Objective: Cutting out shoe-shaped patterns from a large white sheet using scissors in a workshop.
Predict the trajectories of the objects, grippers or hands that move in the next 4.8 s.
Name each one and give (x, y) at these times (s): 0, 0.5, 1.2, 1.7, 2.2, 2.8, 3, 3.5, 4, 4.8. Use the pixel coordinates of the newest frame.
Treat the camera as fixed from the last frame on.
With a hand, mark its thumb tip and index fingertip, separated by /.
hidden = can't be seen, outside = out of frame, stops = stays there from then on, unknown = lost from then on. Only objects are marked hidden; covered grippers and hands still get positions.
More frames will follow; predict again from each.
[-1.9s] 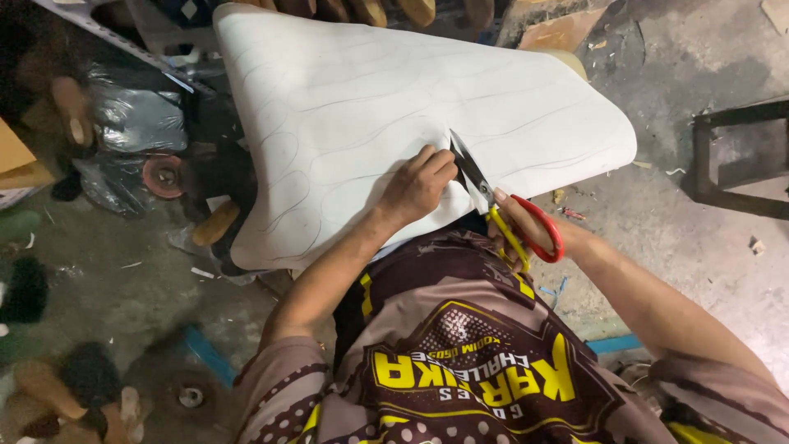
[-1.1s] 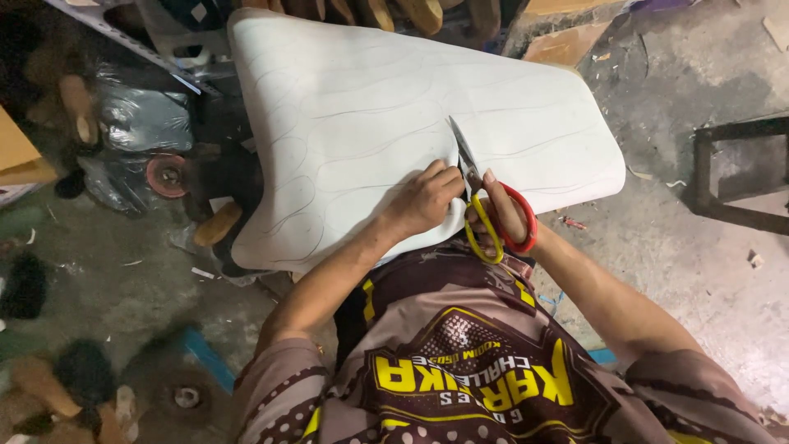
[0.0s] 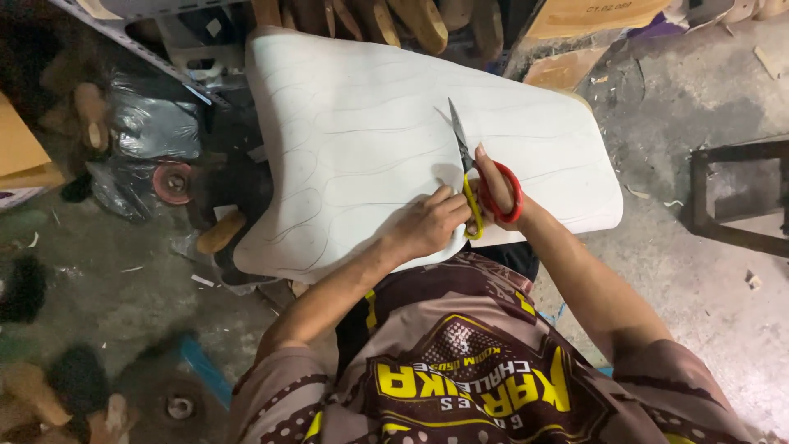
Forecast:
scissors with red and yellow handles: (467, 162) (464, 149) (462, 137) (458, 126) (458, 109) (454, 82) (455, 79) (456, 79) (471, 99) (452, 129)
large white sheet with shoe outlines: (394, 148) (394, 148) (391, 148) (390, 149) (387, 145) (382, 142) (383, 144) (384, 148) (388, 142) (358, 133)
left hand: (455, 211)/(459, 225) (451, 214)/(456, 232) (456, 225)/(459, 239) (457, 227)/(458, 242) (462, 230)/(458, 246) (463, 240)/(459, 252) (462, 242)/(457, 255) (458, 252)/(455, 264) (440, 276)/(467, 278) outside
right hand: (475, 153)/(460, 203) (475, 142)/(459, 180) (466, 130)/(455, 152) (460, 118)/(451, 149) (457, 107)/(451, 133) (451, 74)/(428, 112) (457, 83)/(440, 107) (443, 78)/(444, 100) (454, 97)/(456, 123) (457, 134)/(449, 171)

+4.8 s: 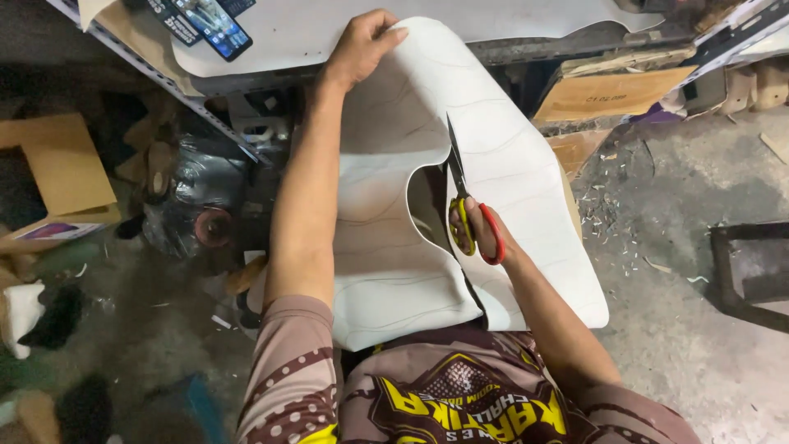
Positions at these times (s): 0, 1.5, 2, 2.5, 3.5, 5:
scissors with red and yellow handles: (462, 191) (470, 174) (471, 172) (471, 170) (478, 165) (523, 135)
large white sheet with shoe outlines: (382, 191) (379, 187) (379, 191) (382, 194) (381, 206) (366, 173)
left hand: (406, 35)/(405, 36) (411, 29)/(412, 30) (420, 42)/(417, 49) (429, 54)/(425, 61) (430, 84)/(437, 35) (464, 197)/(465, 165)
right hand: (466, 196)/(460, 228) (495, 186)/(455, 208) (497, 182)/(460, 205) (487, 171)/(474, 207) (491, 166)/(484, 209) (506, 151)/(514, 159)

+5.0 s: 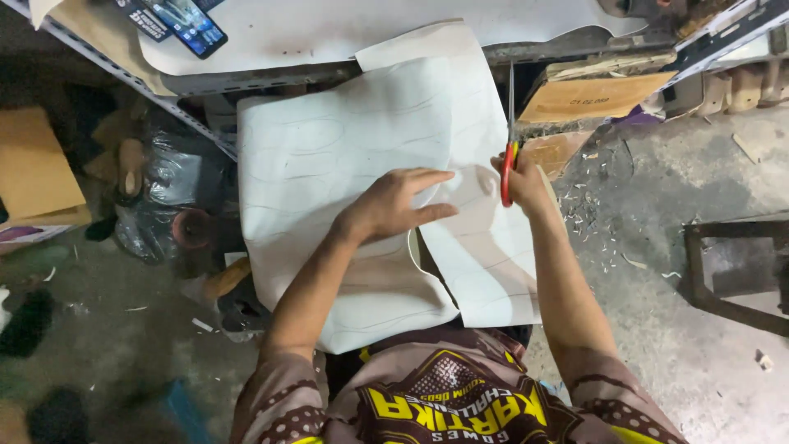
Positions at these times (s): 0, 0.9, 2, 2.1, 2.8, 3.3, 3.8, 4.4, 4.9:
scissors with red and yellow handles: (510, 144) outside (471, 46) stops
large white sheet with shoe outlines: (351, 185) (330, 172) (335, 208) (330, 210) (308, 258) (247, 276) (259, 289) (255, 278) (269, 265)
white sheet strip with tan backing: (487, 234) (487, 234) (487, 234) (487, 234) (487, 234) (487, 234) (487, 234) (458, 175) (459, 175)
left hand: (451, 211)/(453, 176) (366, 243)/(345, 206) (258, 311)/(280, 313) (250, 314)/(274, 308) (156, 360)/(155, 349) (101, 387)/(69, 398) (214, 329)/(225, 311) (175, 323)/(198, 306) (217, 299)/(236, 284)
right hand: (493, 157)/(501, 165) (509, 13)/(527, 14) (422, 290)/(424, 234) (419, 292)/(418, 240) (407, 312)/(404, 242) (392, 279)/(355, 262) (370, 351)/(346, 245) (451, 288)/(428, 263) (416, 256)/(435, 260)

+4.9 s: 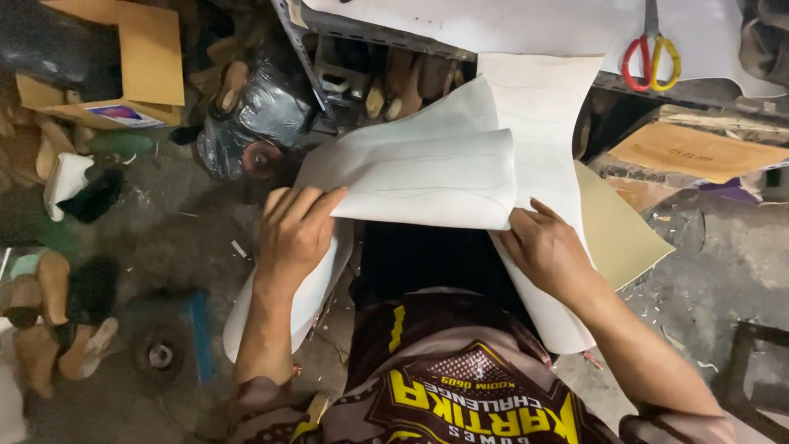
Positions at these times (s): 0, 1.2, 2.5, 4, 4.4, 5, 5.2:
scissors with red and yellow handles: (651, 35) (651, 35) (682, 218) (543, 284) (527, 284) (527, 279) (558, 267)
large white sheet with shoe outlines: (376, 185) (432, 148) (435, 142) (429, 152) (428, 155) (429, 148) (404, 147)
white sheet strip with tan backing: (545, 179) (588, 183) stops
left hand: (324, 199)/(343, 192) (387, 155)/(397, 159) (391, 155)/(404, 147) (376, 154)/(403, 142) (374, 156)/(400, 140) (374, 153)/(399, 139) (350, 151)/(378, 136)
right hand: (497, 230)/(514, 239) (584, 147)/(572, 143) (641, 265)/(618, 258) (563, 315)/(518, 320) (546, 299)/(508, 324) (529, 287)/(508, 332) (563, 281)/(543, 307)

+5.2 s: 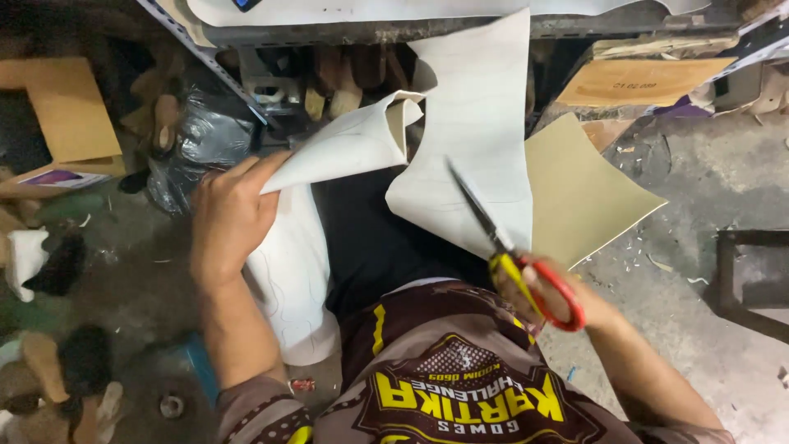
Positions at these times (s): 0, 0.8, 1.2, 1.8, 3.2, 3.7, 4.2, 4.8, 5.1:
scissors with red and yellow handles: (503, 248) outside stops
large white sheet with shoe outlines: (327, 158) (302, 163) (277, 178) (244, 175) (457, 187) (509, 250) (512, 220) (471, 224) (482, 135)
left hand: (270, 177)/(296, 153) (229, 217)/(245, 198) (204, 197)/(220, 183) (141, 227)/(133, 187) (328, 276)/(290, 83) (394, 265)/(411, 188) (310, 197)/(303, 160) (319, 214)/(283, 198) (302, 123)/(274, 97)
right hand: (516, 257)/(505, 285) (545, 27)/outside (511, 20)/(516, 1) (432, 70)/(434, 70) (748, 216)/(749, 142) unknown

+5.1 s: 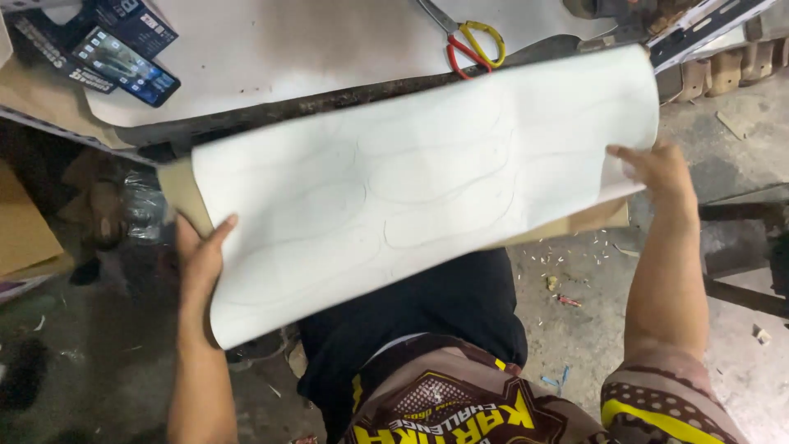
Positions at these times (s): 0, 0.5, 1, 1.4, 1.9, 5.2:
scissors with red and yellow handles: (454, 30) (454, 30) (454, 30) (469, 67) (492, 99) (587, 287)
large white sheet with shoe outlines: (425, 185) (416, 43) (426, 35) (407, 24) (407, 24) hidden
white sheet strip with tan backing: (382, 173) (382, 173) (382, 173) (382, 173) (380, 166) (367, 277)
left hand: (234, 219)/(200, 196) (210, 25)/(182, 13) outside (374, 133)/(375, 129) (413, 184)/(418, 175) (242, 296)/(248, 276)
right hand: (609, 151)/(632, 149) outside (529, 41)/(520, 38) (485, 73)/(491, 65) (519, 139)/(528, 141) (569, 274)/(581, 281)

